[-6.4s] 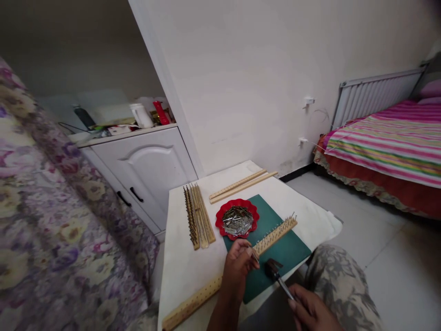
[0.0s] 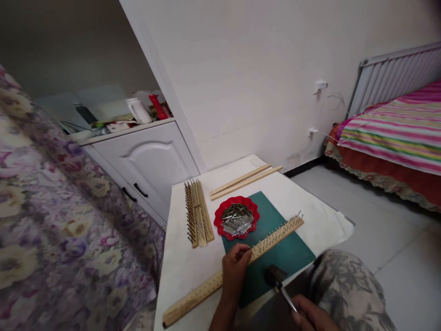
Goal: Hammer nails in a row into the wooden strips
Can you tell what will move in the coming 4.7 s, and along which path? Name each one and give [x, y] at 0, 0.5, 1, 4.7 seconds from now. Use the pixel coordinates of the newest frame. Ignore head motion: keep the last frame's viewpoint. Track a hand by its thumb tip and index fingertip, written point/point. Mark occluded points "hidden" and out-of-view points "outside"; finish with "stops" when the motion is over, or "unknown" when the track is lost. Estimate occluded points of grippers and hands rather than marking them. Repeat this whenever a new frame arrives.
left hand: [250, 251]/[251, 252] [255, 253]/[257, 257] [255, 255]/[258, 258] [264, 298]/[269, 304]

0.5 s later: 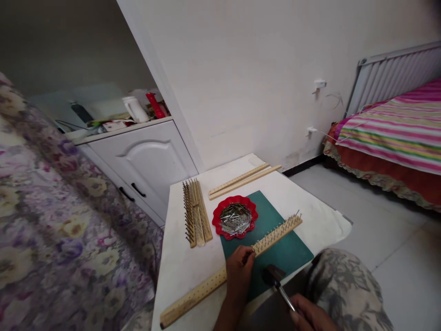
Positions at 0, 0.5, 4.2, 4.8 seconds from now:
left hand: [253, 253]/[256, 256] [254, 254]/[257, 257] [262, 298]/[267, 304] [283, 304]/[278, 296]

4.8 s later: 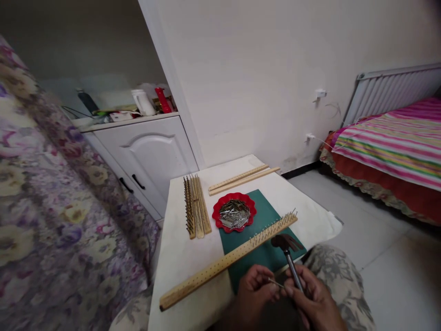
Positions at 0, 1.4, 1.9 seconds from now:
claw hammer: [290, 261] [283, 262] [257, 251]
steel nail: [276, 283] [247, 241] [244, 242]
left hand: [277, 287]/[273, 282] [245, 243]/[248, 245] [244, 245]/[249, 247]
right hand: [285, 283]/[286, 278] [282, 283]/[282, 283] [260, 264]/[261, 278]

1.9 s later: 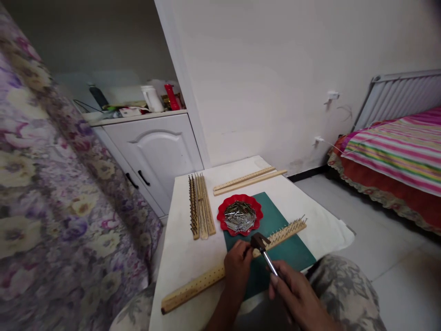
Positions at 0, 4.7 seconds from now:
claw hammer: [267, 258] [291, 284]
right hand: [270, 273]/[270, 288] [297, 311]/[294, 317]

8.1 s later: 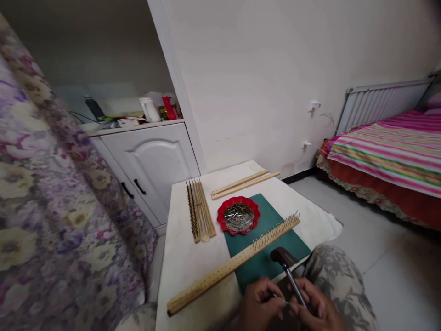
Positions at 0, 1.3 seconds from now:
steel nail: [283, 300] [250, 244]
left hand: [286, 302]/[282, 304] [248, 246]/[252, 249]
right hand: [289, 307]/[291, 298] [289, 291]/[289, 292]

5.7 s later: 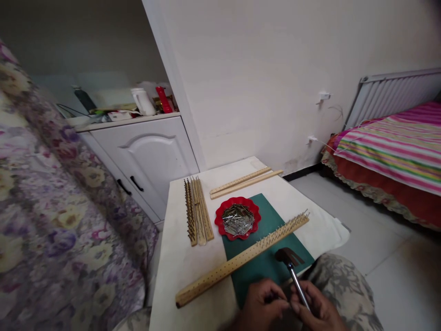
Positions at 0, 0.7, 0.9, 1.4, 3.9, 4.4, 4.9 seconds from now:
steel nail: [289, 303] [258, 249] [258, 247] [259, 246] hidden hidden hidden
steel nail: hidden hidden hidden hidden hidden [272, 287] [286, 303]
left hand: [290, 305]/[285, 306] [257, 250]/[258, 255] [259, 248]/[261, 252] [258, 248]/[261, 250] [228, 226]/[229, 231] [263, 286]/[267, 288] [283, 307]/[283, 306]
right hand: [291, 302]/[293, 296] [293, 294]/[294, 292] stops

